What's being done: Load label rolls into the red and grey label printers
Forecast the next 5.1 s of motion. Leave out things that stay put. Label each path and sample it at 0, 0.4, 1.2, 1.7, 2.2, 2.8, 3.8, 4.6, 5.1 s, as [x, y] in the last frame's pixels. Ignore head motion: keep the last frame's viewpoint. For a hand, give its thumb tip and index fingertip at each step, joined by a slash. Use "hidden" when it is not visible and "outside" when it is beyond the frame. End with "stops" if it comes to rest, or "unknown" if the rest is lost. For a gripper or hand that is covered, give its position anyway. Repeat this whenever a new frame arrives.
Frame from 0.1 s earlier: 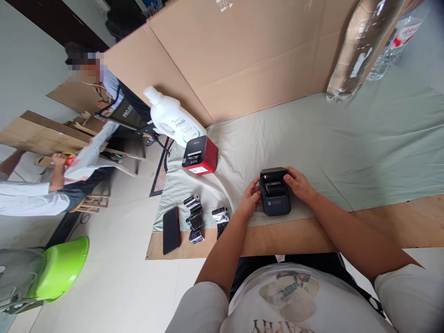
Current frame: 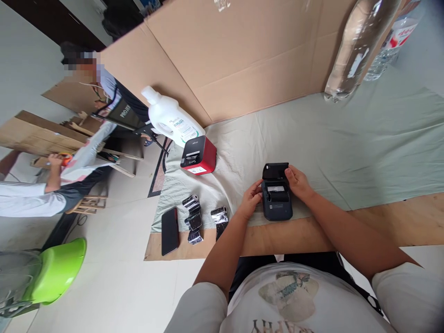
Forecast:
dark grey label printer: [277, 195] [277, 196] [275, 197] [275, 196] [275, 196] [277, 196] [275, 199] [273, 200] [266, 186]
small label roll with white end: [276, 191] [276, 191] [226, 187] [203, 215] [203, 196] stops
black label roll with long tail: [220, 218] [220, 218] [220, 218] [220, 218] [240, 223] [279, 195] hidden hidden hidden
left hand: [264, 193]/[264, 179] [259, 190]/[265, 182] [224, 190]/[224, 183] [207, 220]/[209, 209] [239, 227]/[246, 212] [276, 194]/[283, 185] [264, 192]/[261, 179] [265, 195]/[262, 180] [257, 182]/[251, 177]
right hand: [285, 170]/[285, 177] [283, 168]/[283, 176] [282, 171]/[281, 174] [282, 171]/[281, 174] [282, 171]/[280, 174] [282, 171]/[279, 173] [278, 176]/[282, 180] [272, 197]/[270, 182] [265, 205]/[268, 172]

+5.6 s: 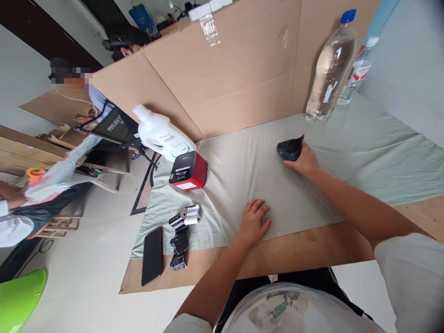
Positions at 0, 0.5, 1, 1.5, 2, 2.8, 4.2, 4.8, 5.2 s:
dark grey label printer: [290, 149] [322, 135] stops
red and black label printer: [188, 171] [188, 171] [191, 171] [232, 175] [264, 195] stops
black label roll: hidden hidden hidden hidden hidden hidden [265, 199] [267, 194] [240, 201]
left hand: [268, 217]/[267, 206] [271, 222]/[275, 211] [201, 172]/[175, 164] [235, 183]/[216, 166] [277, 224]/[251, 197] [249, 206]/[245, 177] [248, 197]/[245, 185] [261, 197]/[269, 191] [241, 209]/[244, 195]
right hand: [290, 155]/[308, 136] [314, 148]/[340, 136] [319, 168]/[333, 157] [286, 173]/[287, 162] [278, 169]/[269, 177] [265, 223]/[268, 213] [281, 218]/[278, 191] [289, 201]/[282, 187] [288, 198]/[283, 187]

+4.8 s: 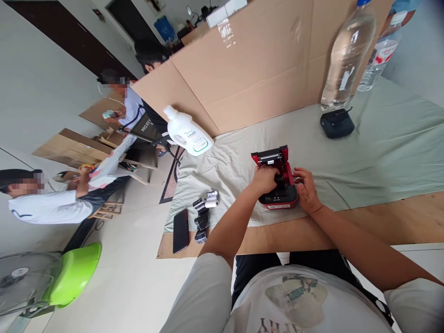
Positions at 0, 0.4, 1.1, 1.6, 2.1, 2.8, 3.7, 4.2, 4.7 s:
black label roll: [199, 204] [199, 204] [198, 206] [197, 197] [276, 181] [276, 179] hidden hidden hidden
black label roll: [278, 180] [253, 184] [218, 219] stops
left hand: [273, 184]/[281, 178] [254, 191]/[256, 179] [199, 207]/[203, 199] [200, 200]/[200, 190] [275, 188]/[279, 178] [277, 182]/[281, 175] [261, 199]/[262, 184] [264, 199]/[262, 187] [259, 193]/[262, 181]
right hand: [299, 185]/[293, 174] [298, 183]/[294, 174] [297, 183]/[292, 174] [297, 182]/[292, 174] [297, 182]/[293, 173] [298, 183]/[292, 173] [276, 206]/[282, 186] [276, 207]/[282, 185] [295, 178]/[291, 176]

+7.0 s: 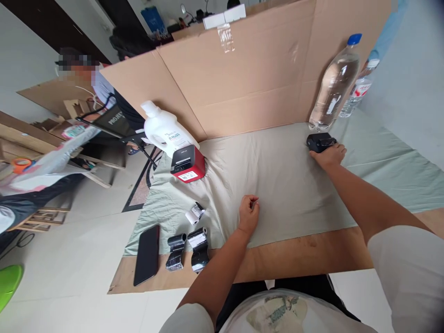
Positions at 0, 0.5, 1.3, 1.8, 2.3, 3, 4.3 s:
dark grey label printer: [320, 142] [253, 202] [262, 206] [264, 205] [266, 209] stops
right hand: [308, 152]/[332, 144] [260, 219]/[266, 192] [260, 210]/[270, 183] [263, 210]/[269, 183] [276, 190]/[272, 189] stops

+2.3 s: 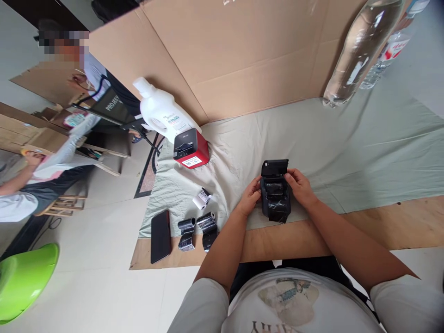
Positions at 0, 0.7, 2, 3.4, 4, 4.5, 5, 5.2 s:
small label roll with white end: [202, 199] [202, 199] [202, 199] [207, 197] [246, 188] [270, 187] [275, 192] [273, 191]
black label roll with long tail: [275, 191] [273, 190] [270, 189] [214, 224] stops
left hand: [263, 191]/[264, 174] [262, 185]/[266, 181] [267, 194]/[268, 187] [213, 206]/[208, 189] [250, 194]/[248, 178] [265, 188]/[273, 178] [273, 199]/[279, 196] [278, 208]/[280, 205]

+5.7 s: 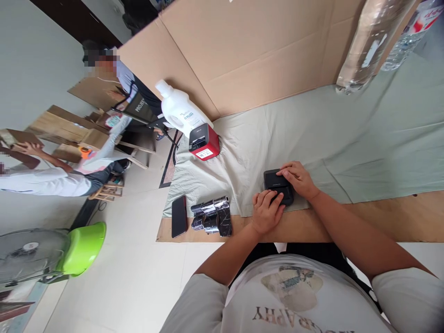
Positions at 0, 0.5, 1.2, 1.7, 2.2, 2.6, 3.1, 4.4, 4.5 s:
dark grey label printer: [278, 186] [278, 187] [273, 196] [271, 196] [263, 183] [327, 114] [357, 107] stops
red and black label printer: [204, 142] [204, 142] [204, 142] [204, 142] [204, 142] [204, 142] [204, 142] [238, 151] [255, 159]
left hand: [281, 205]/[282, 196] [278, 195]/[272, 178] [268, 190]/[258, 174] [267, 192]/[260, 179] [259, 184]/[249, 178] [270, 189]/[269, 186] [277, 200]/[279, 196] [238, 160]/[220, 146] [256, 174]/[236, 153]
right hand: [283, 171]/[276, 174] [277, 180]/[275, 166] [275, 192]/[270, 173] [271, 192]/[269, 179] [268, 201]/[272, 170] [320, 131]/[343, 112] [344, 130]/[379, 113] [332, 158]/[338, 149] [310, 159]/[311, 148]

